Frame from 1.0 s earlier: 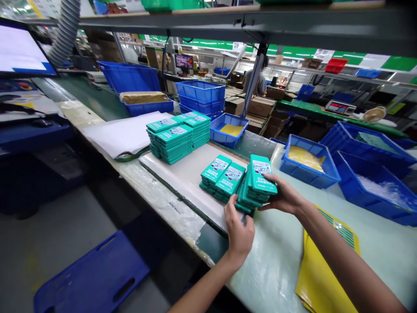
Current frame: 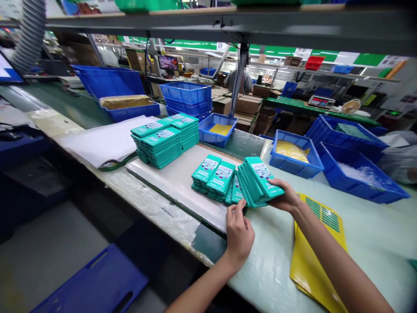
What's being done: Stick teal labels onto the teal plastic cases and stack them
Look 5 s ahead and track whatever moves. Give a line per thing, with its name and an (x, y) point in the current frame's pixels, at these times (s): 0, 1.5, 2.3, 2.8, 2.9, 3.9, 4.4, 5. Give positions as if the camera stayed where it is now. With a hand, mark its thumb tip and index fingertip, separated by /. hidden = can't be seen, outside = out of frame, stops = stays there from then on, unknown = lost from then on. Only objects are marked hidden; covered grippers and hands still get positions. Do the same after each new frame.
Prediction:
stack of teal plastic cases: (258, 183) (291, 203) (290, 202) (291, 202) (292, 202) (292, 203) stops
yellow label backing sheet: (318, 250) (318, 250) (332, 256) (335, 276) (333, 280) stops
left hand: (241, 217)/(246, 198) (299, 226)/(280, 180) (299, 222)/(281, 182) (302, 225)/(281, 182) (302, 225)/(282, 182) (300, 225)/(281, 182) (303, 226)/(282, 182) (303, 228)/(281, 182)
right hand: (265, 180)/(258, 180) (314, 192)/(291, 193) (353, 252)/(358, 253) (357, 266)/(353, 262) (362, 261)/(357, 255) (319, 226)/(321, 228) (321, 226)/(324, 229) (323, 227)/(329, 229)

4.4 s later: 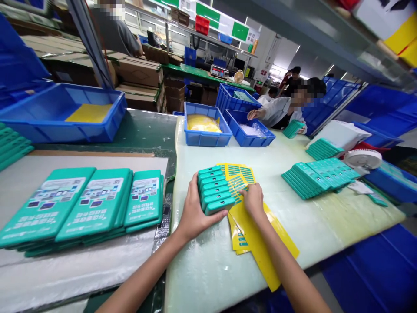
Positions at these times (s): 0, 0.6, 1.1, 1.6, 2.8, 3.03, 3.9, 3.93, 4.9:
small teal label: hidden hidden hidden (246, 195) (253, 193) (246, 186) (216, 207) (216, 207) hidden
right hand: (242, 190)/(244, 191) (243, 190)/(247, 188) (241, 188)/(244, 191) (250, 191)/(254, 194) (236, 194)/(240, 192) (251, 183)/(251, 179) (221, 197)/(215, 198) (222, 197)/(216, 198) (223, 186)/(227, 171)

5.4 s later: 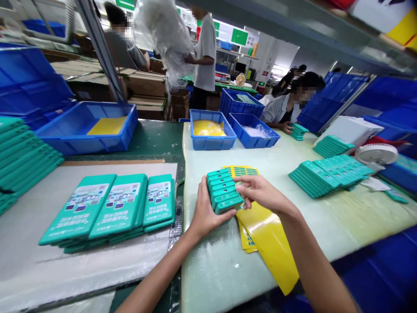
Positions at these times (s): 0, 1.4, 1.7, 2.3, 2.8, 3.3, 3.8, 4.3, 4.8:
small teal label: hidden hidden (240, 206) (230, 205) (232, 208) hidden hidden hidden hidden
left hand: (236, 211)/(207, 175) (236, 211)/(206, 175) (236, 212)/(207, 175) (237, 213)/(209, 176) (236, 213)/(209, 176) (238, 214)/(208, 175) (237, 213)/(209, 175) (237, 213)/(209, 176) (243, 222)/(215, 180)
right hand: (237, 184)/(232, 184) (239, 206)/(239, 202) (246, 197)/(249, 202) (226, 185)/(231, 190) (228, 186)/(230, 194) (233, 177)/(235, 170) (223, 176)/(224, 172) (224, 180)/(222, 174) (229, 182)/(233, 177)

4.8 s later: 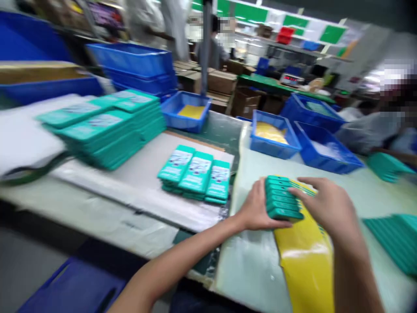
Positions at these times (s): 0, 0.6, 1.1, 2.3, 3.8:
small teal label: hidden hidden hidden (307, 196) (287, 183)
left hand: (295, 232)/(271, 180) (289, 222)/(262, 173) (287, 214)/(262, 170) (286, 217)/(263, 171) (289, 220)/(270, 175)
right hand: (288, 187)/(291, 184) (290, 185)/(284, 192) (299, 201)/(296, 203) (315, 187)/(312, 197) (285, 180)/(295, 188)

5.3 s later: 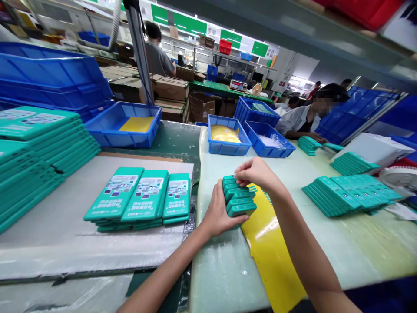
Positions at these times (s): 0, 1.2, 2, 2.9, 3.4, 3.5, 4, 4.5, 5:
small teal label: hidden hidden (262, 175) (234, 174) (234, 176) (235, 176) (234, 177) hidden hidden
right hand: (235, 178)/(234, 175) (252, 210)/(249, 207) (263, 181)/(263, 177) (232, 170)/(235, 164) (233, 172)/(238, 167) (233, 172)/(238, 167) (234, 172)/(237, 168) (233, 171)/(239, 172) (239, 172)/(231, 175)

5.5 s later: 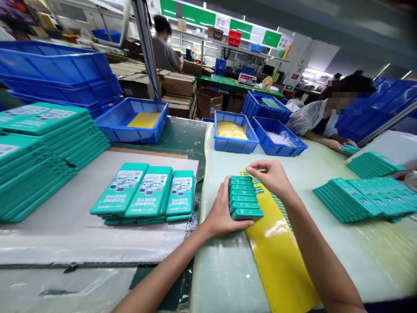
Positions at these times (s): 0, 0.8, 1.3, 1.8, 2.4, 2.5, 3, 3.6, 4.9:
right hand: (240, 172)/(241, 175) (248, 162)/(250, 166) (255, 164)/(255, 170) (248, 180)/(249, 186) (238, 183)/(241, 189) (241, 179)/(244, 185) (244, 180)/(244, 187) (253, 177)/(254, 183) (250, 187)/(248, 193)

